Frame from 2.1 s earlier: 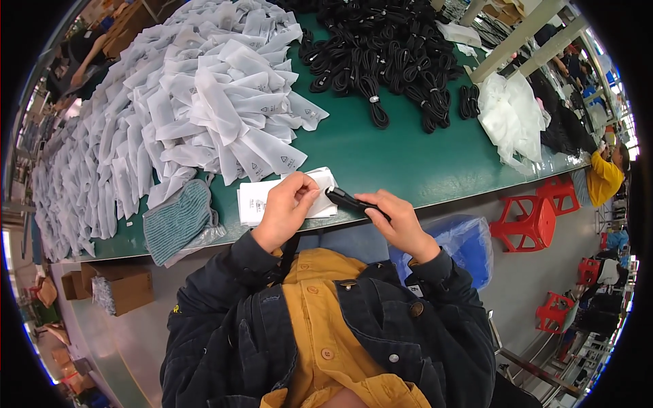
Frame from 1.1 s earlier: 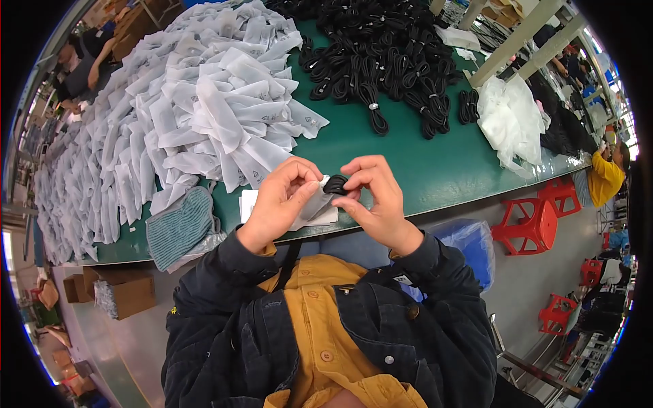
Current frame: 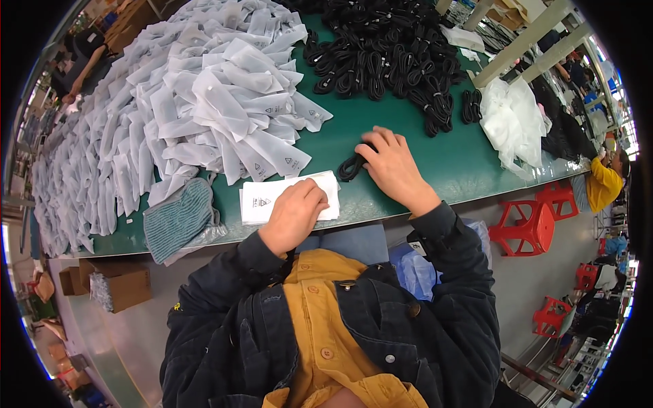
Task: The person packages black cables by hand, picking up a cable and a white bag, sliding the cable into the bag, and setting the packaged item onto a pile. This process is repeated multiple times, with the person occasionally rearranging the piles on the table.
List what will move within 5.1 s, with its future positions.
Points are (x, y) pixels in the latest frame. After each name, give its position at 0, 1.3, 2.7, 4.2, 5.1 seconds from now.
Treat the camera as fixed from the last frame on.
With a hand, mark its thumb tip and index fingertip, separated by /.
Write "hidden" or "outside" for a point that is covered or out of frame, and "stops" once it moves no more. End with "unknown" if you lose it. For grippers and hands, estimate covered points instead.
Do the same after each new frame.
coiled black cable: (357, 161) (344, 203) hidden hidden hidden
translucent white bag: (286, 199) (307, 204) (301, 142) stops
coiled black cable: hidden hidden (421, 129) (362, 202) hidden
translucent white bag: hidden hidden (289, 197) (310, 201) (243, 105)
left hand: (324, 205)/(322, 198) (324, 200)/(322, 196) (326, 204)/(321, 199) (327, 197)/(324, 193) (234, 112)/(237, 102)
right hand: (368, 154)/(364, 141) (352, 215)/(349, 205) (423, 136)/(430, 135) (353, 205)/(362, 191) (402, 146)/(408, 126)

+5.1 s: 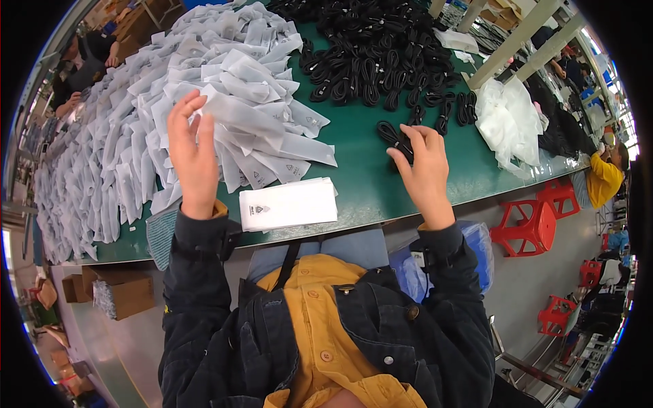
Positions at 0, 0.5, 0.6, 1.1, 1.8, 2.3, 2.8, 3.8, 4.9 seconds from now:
coiled black cable: (396, 143) (379, 171) (370, 182) (357, 206) (350, 216) (342, 218) hidden hidden hidden
translucent white bag: (289, 204) (287, 205) (286, 205) (288, 203) (285, 206) (301, 214) (300, 158) (237, 101) (237, 101)
coiled black cable: hidden (404, 150) (404, 150) (404, 150) (404, 150) (404, 150) (404, 150) (404, 150) (367, 171)
left hand: (231, 122)/(235, 112) (322, 207)/(318, 199) (320, 206)/(316, 198) (314, 207)/(311, 202) (314, 210)/(314, 206) (318, 208)/(317, 204) (275, 131)/(285, 130) (196, 233)/(192, 226) (319, 199)/(316, 196)
right hand: (397, 151)/(402, 131) (389, 172)/(384, 163) (379, 184)/(369, 176) (364, 210)/(361, 198) (355, 223)/(357, 210) (344, 221)/(345, 204) (362, 178)/(359, 162) (409, 138)/(415, 120) (382, 177)/(388, 178)

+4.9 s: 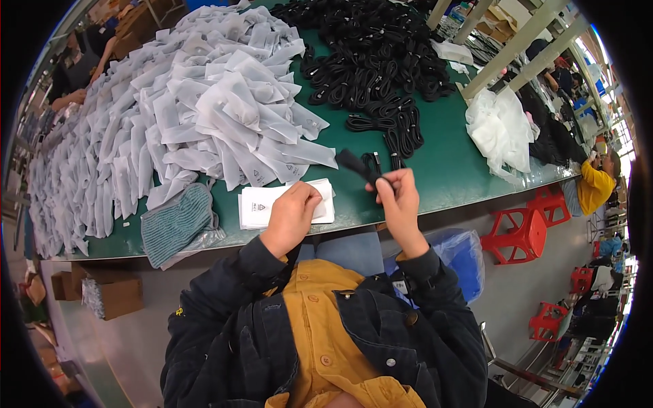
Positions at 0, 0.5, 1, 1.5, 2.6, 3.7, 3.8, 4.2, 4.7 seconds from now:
coiled black cable: (367, 171) (356, 204) (359, 203) (344, 213) hidden hidden hidden hidden hidden
heap of bagged cables: (194, 114) (194, 114) (194, 114) (194, 114) (176, 113) (158, 108) (155, 109) (155, 104) (164, 102)
left hand: (317, 199)/(314, 197) (315, 203)/(313, 201) (312, 205)/(310, 203) (312, 204)/(310, 201) (250, 146)/(243, 100) (199, 135)/(188, 103) (204, 122)/(200, 95) (197, 81)/(204, 65) (187, 109)/(172, 85)
right hand: (379, 179)/(386, 181) (368, 208)/(374, 210) (365, 218)/(375, 212) (355, 223)/(364, 216) (311, 180)/(305, 130) (240, 145)/(230, 122) (239, 143)/(230, 121) (228, 114)/(216, 96) (313, 90)/(310, 75)

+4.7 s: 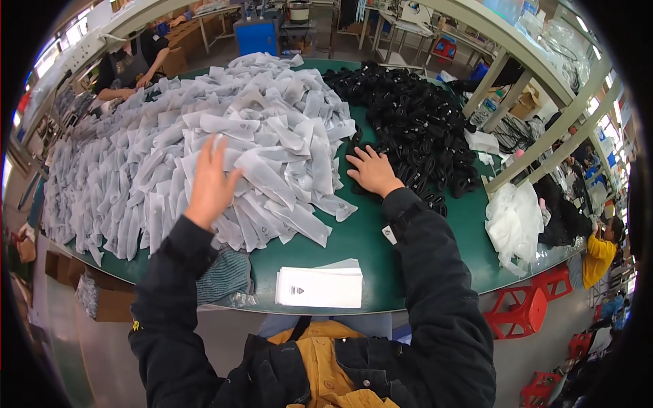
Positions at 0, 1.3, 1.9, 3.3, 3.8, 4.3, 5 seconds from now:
heap of bagged cables: (209, 153) (220, 161) stops
coiled black cable: hidden (393, 278) (384, 290) hidden hidden hidden hidden
translucent white bag: (319, 287) (316, 282) (318, 280) (315, 210) stops
coiled black cable: hidden hidden (416, 276) (411, 280) (402, 281) (375, 297) (378, 288)
translucent white bag: hidden hidden hidden (325, 286) (317, 285) (319, 284) (341, 291)
left hand: (234, 171)/(223, 142) (351, 288)/(347, 285) (346, 282)/(343, 280) (326, 268)/(325, 255) (344, 288)/(342, 286) (344, 286)/(343, 283) (353, 281)/(349, 279)
right hand: (350, 170)/(350, 154) (402, 279)/(405, 269) (381, 295)/(390, 283) (408, 279)/(407, 269) (405, 283)/(405, 270) (381, 297)/(377, 288) (373, 291)/(379, 278)

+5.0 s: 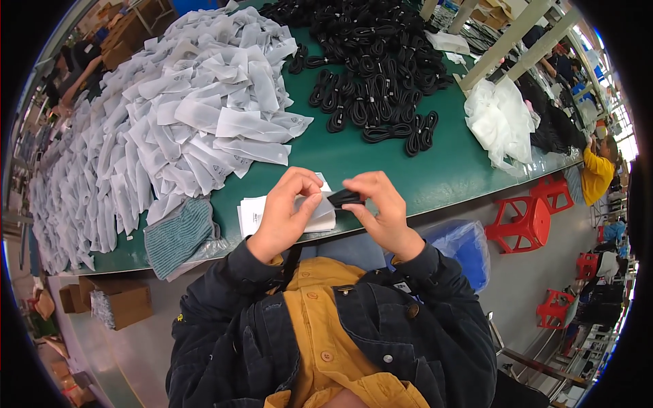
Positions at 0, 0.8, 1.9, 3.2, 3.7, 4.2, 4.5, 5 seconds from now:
translucent white bag: (309, 211) (245, 173) stops
coiled black cable: (387, 133) (386, 138) (351, 223) (329, 185) hidden hidden hidden hidden
translucent white bag: hidden (291, 209) (288, 210) (324, 212) (270, 109) stops
coiled black cable: (428, 131) (428, 131) (428, 131) (428, 131) (430, 129) (386, 164) (389, 177) (356, 205)
coiled black cable: (414, 136) (414, 136) (414, 136) (414, 136) (416, 137) (344, 160) stops
left hand: (319, 197)/(315, 196) (294, 196)/(293, 182) (321, 214)/(320, 212) (315, 176)/(315, 182) (270, 169)/(269, 159) (323, 215)/(318, 208) (317, 208)/(314, 206) (313, 207)/(311, 205)
right hand: (346, 205)/(348, 187) (379, 146)/(381, 140) (373, 220)/(372, 218) (336, 191)/(338, 187) (423, 135)/(432, 121) (378, 185)/(383, 172) (395, 185)/(395, 168) (366, 218)/(357, 196)

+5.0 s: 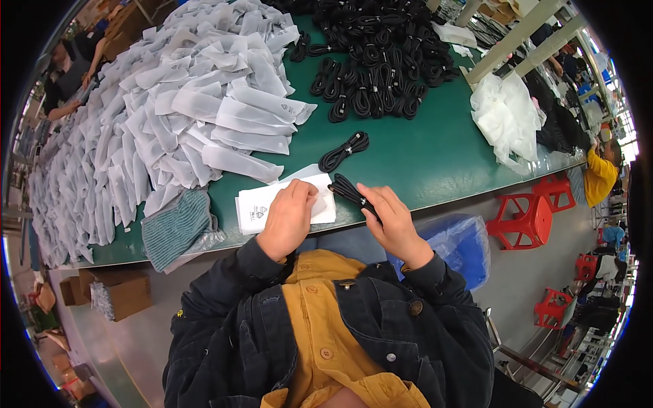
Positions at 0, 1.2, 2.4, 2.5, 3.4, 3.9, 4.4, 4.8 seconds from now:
coiled black cable: (357, 198) (347, 213) hidden hidden hidden hidden hidden hidden
translucent white bag: (286, 202) (288, 195) (258, 109) stops
coiled black cable: (344, 151) (344, 151) (361, 166) (371, 161) (362, 184) (349, 201) (346, 206) hidden
translucent white bag: hidden hidden (287, 204) (287, 204) (286, 202) (287, 200) (284, 193) (311, 198)
left hand: (313, 199)/(311, 197) (323, 214)/(325, 211) (177, 204)/(170, 188) (186, 234)/(178, 219) (325, 205)/(321, 198) (311, 196)/(309, 194) (309, 198)/(308, 195) (319, 195)/(318, 191)
right hand: (367, 211)/(358, 189) (348, 216)/(346, 201) (361, 166)/(360, 151) (366, 173)/(366, 157) (367, 192)/(362, 174) (363, 210)/(351, 190) (359, 213)/(349, 196) (343, 200)/(339, 180)

